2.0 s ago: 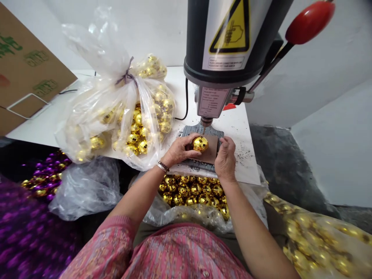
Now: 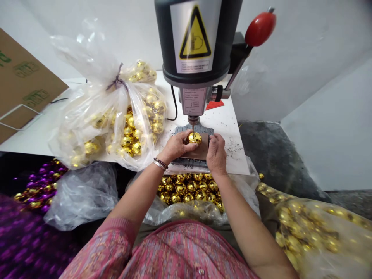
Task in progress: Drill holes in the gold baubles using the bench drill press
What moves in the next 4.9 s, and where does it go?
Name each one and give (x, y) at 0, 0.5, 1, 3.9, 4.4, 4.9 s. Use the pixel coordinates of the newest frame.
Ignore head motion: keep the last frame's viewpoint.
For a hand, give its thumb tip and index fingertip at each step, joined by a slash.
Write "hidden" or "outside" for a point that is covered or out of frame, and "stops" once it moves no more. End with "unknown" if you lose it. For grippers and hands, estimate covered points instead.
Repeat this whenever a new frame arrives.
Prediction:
drill press lever with red knob: (252, 43) (252, 43) (248, 51) hidden (245, 84) (244, 88)
left hand: (196, 144)/(194, 132) (196, 146)/(195, 133) (197, 146)/(195, 132) (145, 149)/(143, 146) (145, 151)/(144, 139) (157, 151)/(157, 137)
right hand: (208, 138)/(212, 133) (248, 109)/(233, 116) outside/(253, 35) unknown

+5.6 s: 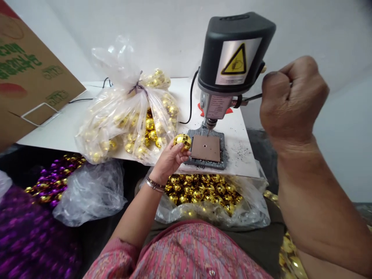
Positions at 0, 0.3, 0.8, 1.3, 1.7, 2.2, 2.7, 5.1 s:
drill press lever with red knob: (260, 96) (260, 79) (257, 81) (255, 82) (278, 98) (263, 118) (258, 125) (264, 75)
gold bauble: (183, 143) (194, 138) (201, 139) (206, 141) (207, 142) (207, 141) (207, 142) hidden
left hand: (185, 143)/(184, 142) (195, 136)/(194, 131) (206, 141)/(203, 135) (209, 148)/(205, 134) (209, 148)/(207, 135) (210, 148)/(207, 135) (211, 149)/(209, 137) (186, 147)/(181, 141)
right hand: (273, 71)/(280, 82) (281, 42)/(286, 52) (281, 36)/(283, 46) (279, 36)/(285, 45) (269, 86)/(278, 96) (254, 113)/(255, 116) (252, 121)/(249, 122) (283, 36)/(278, 57)

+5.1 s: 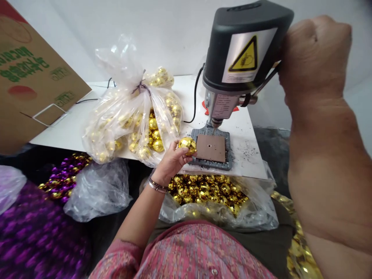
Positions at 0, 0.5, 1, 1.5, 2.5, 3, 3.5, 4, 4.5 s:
drill press lever with red knob: (274, 71) (267, 76) (271, 75) (274, 87) (265, 129) (275, 93) (273, 98) stops
gold bauble: (187, 146) (204, 139) (210, 141) (211, 142) (212, 142) (207, 151) hidden hidden hidden
left hand: (190, 148)/(185, 141) (211, 143)/(207, 138) (212, 149)/(211, 134) (214, 150)/(211, 133) (214, 150)/(211, 135) (213, 160)/(209, 147) (187, 152)/(190, 143) (160, 148)/(159, 141) (184, 135)/(186, 140)
right hand: (298, 26)/(292, 50) (297, 22)/(285, 43) (305, 7)/(302, 40) (294, 51)/(303, 65) (257, 129)/(255, 129) (300, 64)/(301, 78) (293, 78)/(295, 90) (285, 81)/(284, 94) (284, 80)/(286, 94)

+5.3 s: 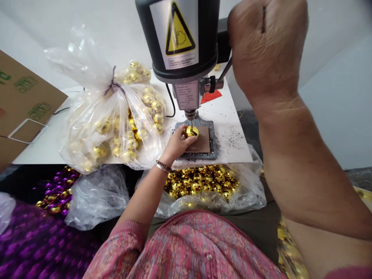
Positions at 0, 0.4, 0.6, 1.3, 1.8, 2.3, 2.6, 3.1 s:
drill press lever with red knob: (229, 64) (242, 68) (236, 99) (235, 111) (232, 75) (232, 80) stops
left hand: (196, 137)/(191, 127) (198, 141)/(192, 126) (198, 141)/(193, 127) (198, 141)/(193, 127) (197, 146)/(190, 135) (209, 170)/(211, 152) (161, 147)/(164, 137) (144, 139)/(145, 133)
right hand: outside/(252, 23) (234, 52)/(251, 57) (227, 96)/(237, 100) (226, 113)/(223, 113) (243, 47)/(246, 59) (244, 50)/(245, 65) (244, 51)/(245, 72) (243, 53)/(238, 73)

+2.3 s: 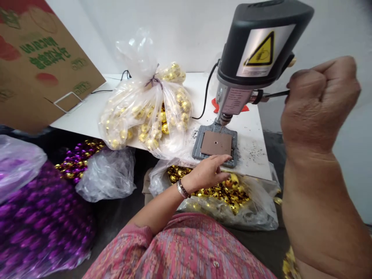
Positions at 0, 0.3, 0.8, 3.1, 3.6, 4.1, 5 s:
drill press lever with red knob: (285, 94) (284, 94) (284, 95) hidden (301, 91) (282, 116) (287, 86)
left hand: (227, 175)/(232, 158) (186, 141)/(190, 133) (167, 132)/(169, 126) (217, 144)/(218, 134) (220, 146)/(219, 131) (220, 146)/(220, 132) (220, 147)/(219, 137)
right hand: (306, 71)/(305, 83) (306, 71)/(302, 89) (307, 73)/(293, 89) unknown

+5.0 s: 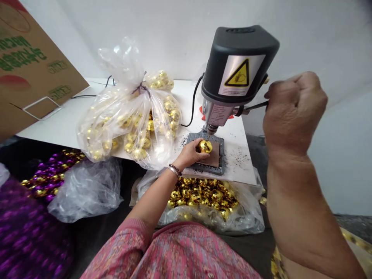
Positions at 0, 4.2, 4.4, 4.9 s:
drill press lever with red knob: (264, 104) (260, 91) stops
left hand: (209, 155)/(208, 145) (201, 151)/(197, 142) (202, 150)/(198, 141) (204, 147)/(203, 145)
right hand: (280, 86)/(272, 100) (283, 53)/(268, 69) (284, 50)/(267, 68) (286, 43)/(268, 67)

